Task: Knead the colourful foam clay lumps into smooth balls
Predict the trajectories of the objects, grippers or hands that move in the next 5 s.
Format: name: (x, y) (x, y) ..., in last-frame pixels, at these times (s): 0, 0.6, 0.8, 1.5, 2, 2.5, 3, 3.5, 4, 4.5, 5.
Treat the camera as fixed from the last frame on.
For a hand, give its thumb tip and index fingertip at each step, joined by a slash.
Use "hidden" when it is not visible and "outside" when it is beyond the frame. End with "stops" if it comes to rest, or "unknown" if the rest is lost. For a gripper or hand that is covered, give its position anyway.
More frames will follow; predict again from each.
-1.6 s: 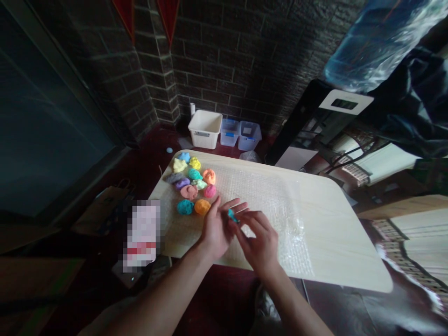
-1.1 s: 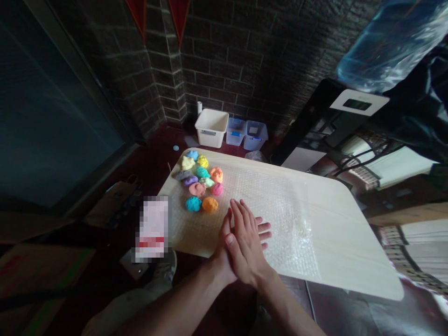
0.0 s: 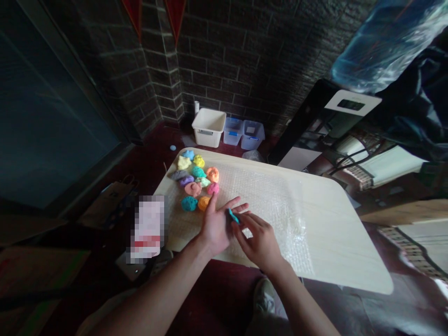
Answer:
small teal clay piece: (234, 217) (245, 208) (244, 215) (246, 212) (244, 211) (247, 213) (247, 213) (248, 210) (247, 217) (245, 209) (245, 208)
left hand: (217, 191)/(242, 197) (245, 205)/(243, 207) (245, 205)/(244, 208) (243, 203)/(242, 207) (246, 207)/(245, 208) (249, 212)/(249, 208) (247, 212)/(247, 208) (247, 211)/(246, 204) (249, 216)/(247, 212) (245, 208)/(243, 207) (249, 212)/(247, 210)
right hand: (234, 225)/(231, 220) (248, 213)/(248, 210) (250, 210)/(248, 213) (255, 207)/(250, 211) (250, 212)/(249, 214) (248, 211)/(249, 215) (248, 212)/(249, 215) (255, 207)/(252, 209) (251, 210)/(250, 211) (253, 209)/(252, 214) (254, 209)/(251, 210)

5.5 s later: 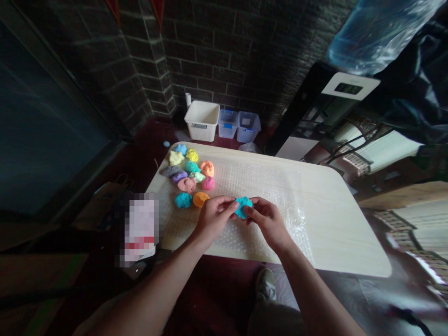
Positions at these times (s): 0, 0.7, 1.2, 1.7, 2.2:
small teal clay piece: (243, 207) (233, 210) (169, 192) hidden hidden
left hand: (244, 204)/(242, 206) (236, 196)/(242, 202) (184, 191)/(182, 192) (186, 205)/(186, 190) unknown
right hand: (244, 206)/(244, 207) (235, 210)/(239, 201) (244, 200)/(244, 199) (241, 201)/(239, 201) (252, 196)/(245, 191)

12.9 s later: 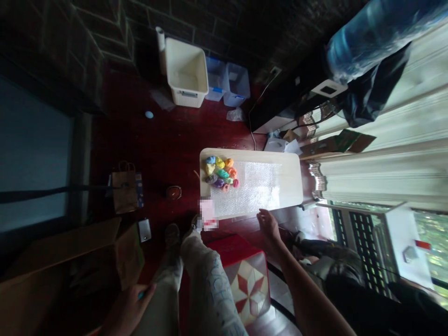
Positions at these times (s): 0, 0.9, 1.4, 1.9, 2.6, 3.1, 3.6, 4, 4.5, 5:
large teal clay lump: (141, 295) (244, 234) (273, 235) (281, 253) (245, 214) (250, 208) (245, 210) (244, 216) (250, 215) hidden
right hand: (259, 214)/(257, 211) (242, 237)/(237, 228) (267, 236)/(264, 232) (276, 255)/(272, 248) (264, 218)/(260, 208) (253, 209)/(247, 209) (245, 212)/(242, 205) (256, 216)/(255, 208) (251, 219)/(250, 212) (254, 221)/(250, 220)

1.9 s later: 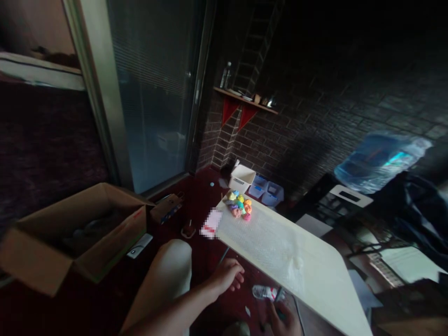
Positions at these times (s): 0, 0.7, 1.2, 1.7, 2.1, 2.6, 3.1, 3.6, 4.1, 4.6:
large teal clay lump: (281, 316) (244, 219) (251, 219) (247, 225) (243, 219) (249, 222) hidden hidden hidden (255, 224)
left hand: (247, 265)/(244, 272) (247, 207)/(248, 214) (256, 222)/(255, 214) (249, 214)/(251, 218) (251, 208)/(244, 218) (251, 212)/(250, 221) (251, 214)/(264, 225) (250, 216)/(257, 231) (251, 222)/(255, 231) (253, 222)/(252, 226)
right hand: (269, 294)/(270, 312) (260, 218)/(259, 211) (254, 217)/(248, 222) (246, 227)/(245, 218) (254, 224)/(255, 216) (249, 228)/(250, 215) (251, 228)/(247, 220) (267, 218)/(267, 232) (257, 218)/(259, 232) (258, 221)/(254, 222)

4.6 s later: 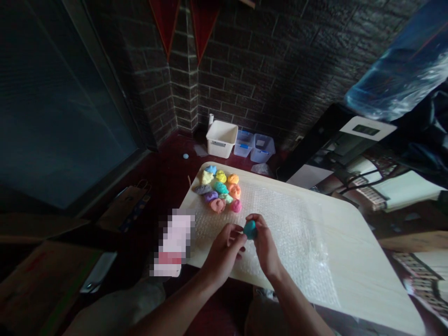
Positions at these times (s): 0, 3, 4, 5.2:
left hand: (247, 234)/(245, 234) (237, 224)/(254, 242) (254, 223)/(251, 218) (253, 230)/(250, 228)
right hand: (255, 223)/(247, 224) (226, 250)/(229, 260) (249, 231)/(253, 235) (253, 226)/(250, 228)

